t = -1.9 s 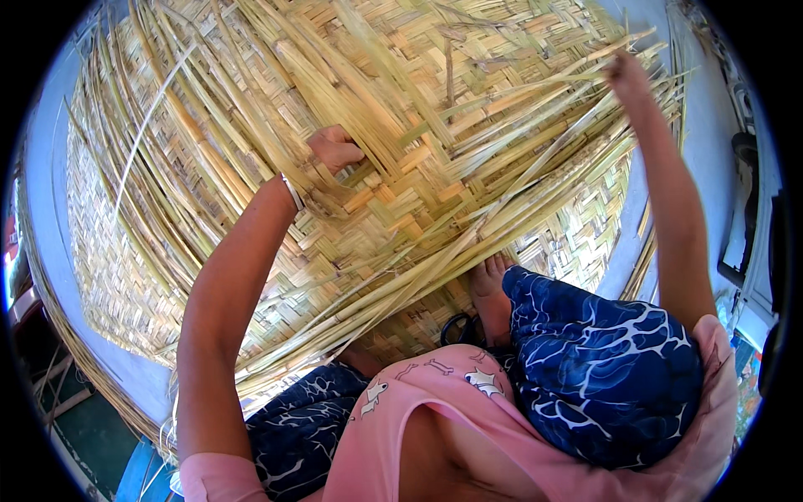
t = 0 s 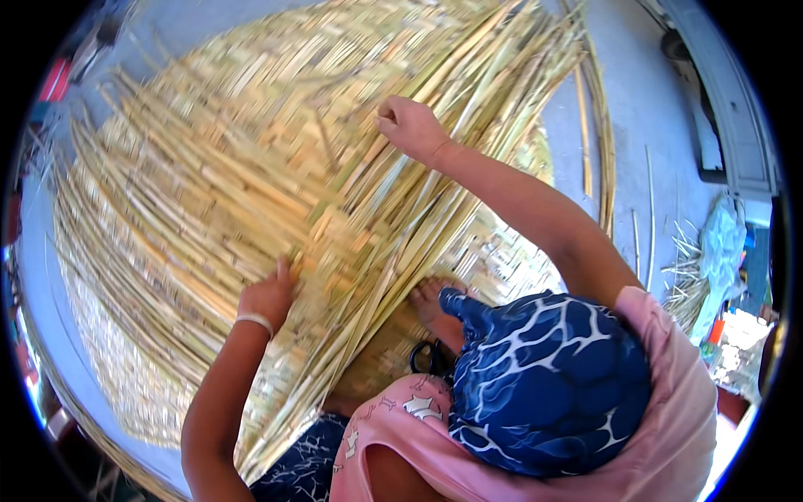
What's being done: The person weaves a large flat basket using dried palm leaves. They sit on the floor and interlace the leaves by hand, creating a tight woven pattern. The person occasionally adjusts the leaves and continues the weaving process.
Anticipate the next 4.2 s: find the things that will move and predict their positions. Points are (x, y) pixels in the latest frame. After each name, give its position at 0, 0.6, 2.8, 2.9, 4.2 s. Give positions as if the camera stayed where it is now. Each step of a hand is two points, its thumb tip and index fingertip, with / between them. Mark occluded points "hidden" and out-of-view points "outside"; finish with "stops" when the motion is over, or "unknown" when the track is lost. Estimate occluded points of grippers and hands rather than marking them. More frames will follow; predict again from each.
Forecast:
narrow yellow-green palm strip: hidden hidden hidden outside (353, 322)
flat green palm strip: (358, 161) (414, 90) hidden hidden hidden
right hand: (382, 119)/(387, 114) (451, 40)/(463, 43) unknown

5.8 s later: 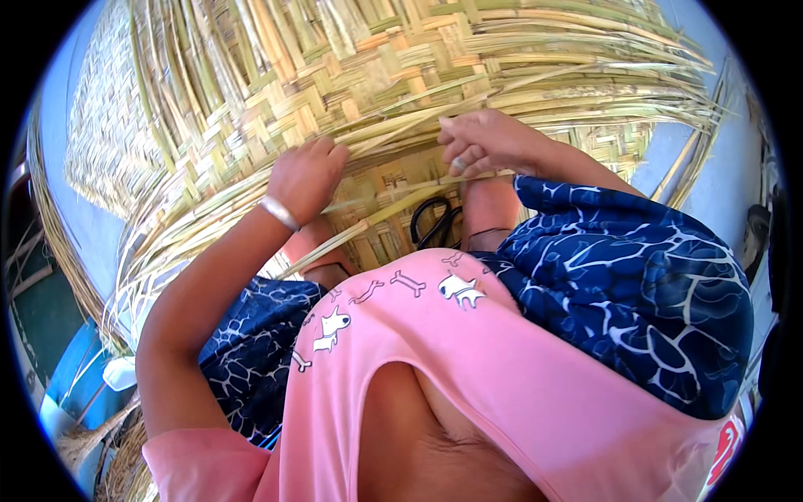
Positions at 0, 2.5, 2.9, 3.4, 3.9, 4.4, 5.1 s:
long flat yellow palm strip: hidden (33, 154) hidden (179, 92) (266, 75) (337, 25) outside
right hand: (445, 121)/(445, 143) (641, 6)/outside outside outside outside outside outside

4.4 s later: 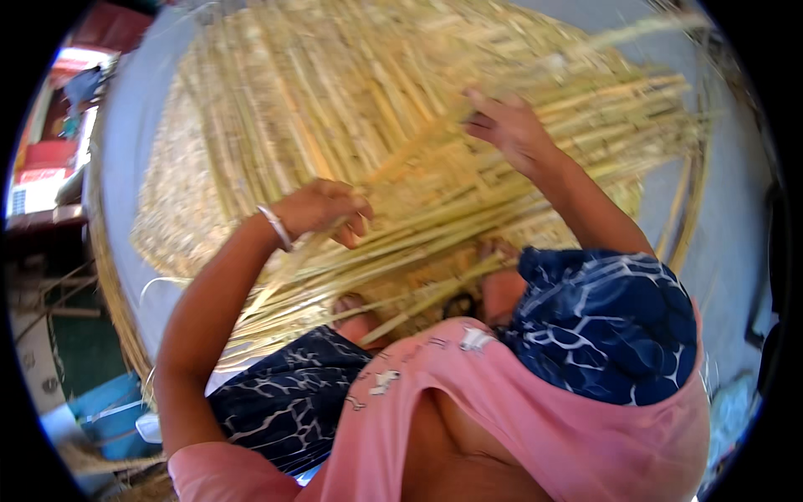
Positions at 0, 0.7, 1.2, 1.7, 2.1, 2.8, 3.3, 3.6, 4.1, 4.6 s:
long flat yellow palm strip: (383, 172) (374, 141) (357, 115) (362, 129) (363, 134) (370, 145) (421, 147) (415, 142) (412, 149) (413, 151)
left hand: (364, 199)/(364, 214) (376, 160)/(379, 143) (360, 118)/(364, 116) (370, 110)/(381, 114) (387, 108)/(384, 109) (380, 114)/(383, 116) (424, 135)/(429, 137) (437, 116)/(441, 126) (447, 114)/(438, 122) (429, 104)/(433, 106)
right hand: (483, 90)/(480, 93) (406, 67)/(397, 48) (433, 87)/(435, 91) (425, 78)/(430, 82) (430, 94)/(436, 93) (436, 108)/(446, 102) (469, 110)/(464, 103) (466, 107)/(460, 104) (447, 93)/(455, 92) (447, 66)/(433, 82)

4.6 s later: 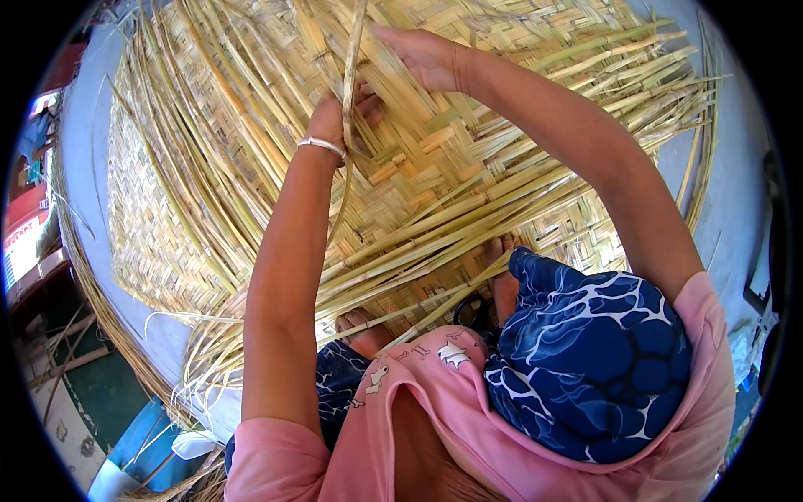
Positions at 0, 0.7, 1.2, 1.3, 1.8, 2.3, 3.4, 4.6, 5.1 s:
long flat yellow palm strip: (349, 144) (291, 176) (274, 189) (275, 199) (286, 187) (277, 264) (286, 210) (284, 233) (301, 233)
left hand: (356, 84)/(363, 82) (354, 131)/(350, 133) (326, 142)/(323, 154) (329, 144)/(322, 155) (335, 147)/(327, 151) (266, 256)/(265, 262) (292, 198)/(288, 190) (289, 223)/(288, 213) (309, 227)/(303, 228)
right hand: (368, 37)/(355, 58) (444, 38)/(440, 40) (563, 21)/(554, 23) (565, 20)/(557, 23) (523, 34)/(523, 43) (429, 63)/(428, 68) (511, 23)/(511, 34) (380, 115)/(396, 103) (396, 133)/(409, 118)

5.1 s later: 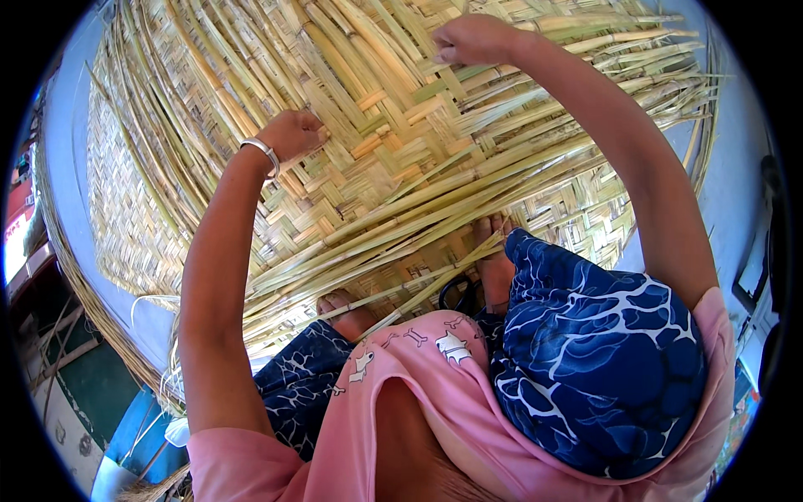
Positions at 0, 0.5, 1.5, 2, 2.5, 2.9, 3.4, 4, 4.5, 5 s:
long flat yellow palm strip: (314, 141) (279, 174) (310, 154) (304, 159) (311, 155) (279, 183) (271, 189) (268, 214) (234, 221) (221, 128)
left hand: (323, 138)/(314, 141) (347, 133)/(337, 115) (394, 144)/(375, 118) (373, 123)/(372, 103) (376, 126)/(380, 111) (346, 168)/(359, 143) (259, 206)/(255, 197) (257, 230)/(256, 232) (213, 249)/(211, 246) (163, 116)/(165, 103)
right hand: (439, 59)/(453, 50) (443, 61)/(457, 54) (428, 69)/(443, 54) (422, 67)/(441, 51) (423, 68)/(441, 48) (431, 75)/(424, 58) (438, 107)/(415, 101) (328, 161)/(329, 151) (319, 151)/(325, 149) (334, 151)/(329, 155)

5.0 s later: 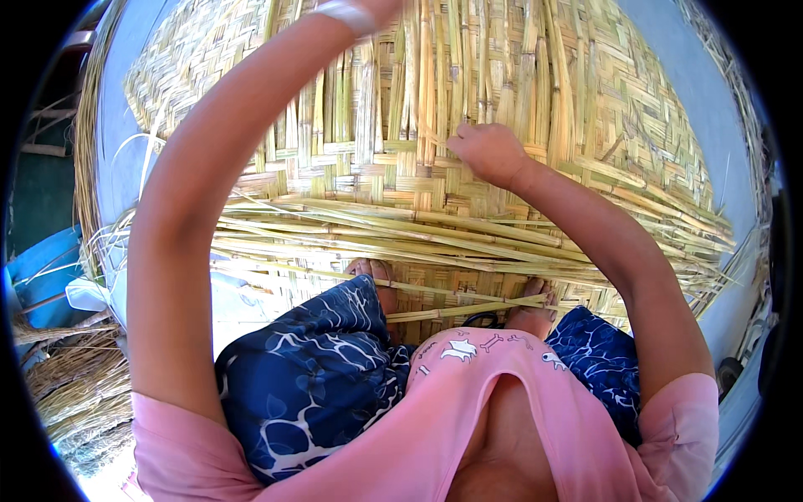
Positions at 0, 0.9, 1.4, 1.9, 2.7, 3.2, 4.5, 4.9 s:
long flat yellow palm strip: (420, 50) (455, 60) (459, 70) (464, 78) (466, 83) (469, 78) (437, 65) (364, 109)
left hand: outside (380, 72)/(357, 71) (365, 81)/(346, 72) (396, 57)/(386, 60) (391, 84)/(385, 78) (433, 65)/(428, 85) (447, 60)/(439, 57) (351, 101)/(353, 95)
right hand: (474, 149)/(467, 149) (474, 129)/(482, 129) (474, 129)/(484, 131) (476, 131)/(488, 135) (477, 133)/(492, 139) (475, 131)/(489, 138) (470, 127)/(462, 113) (473, 129)/(467, 123)

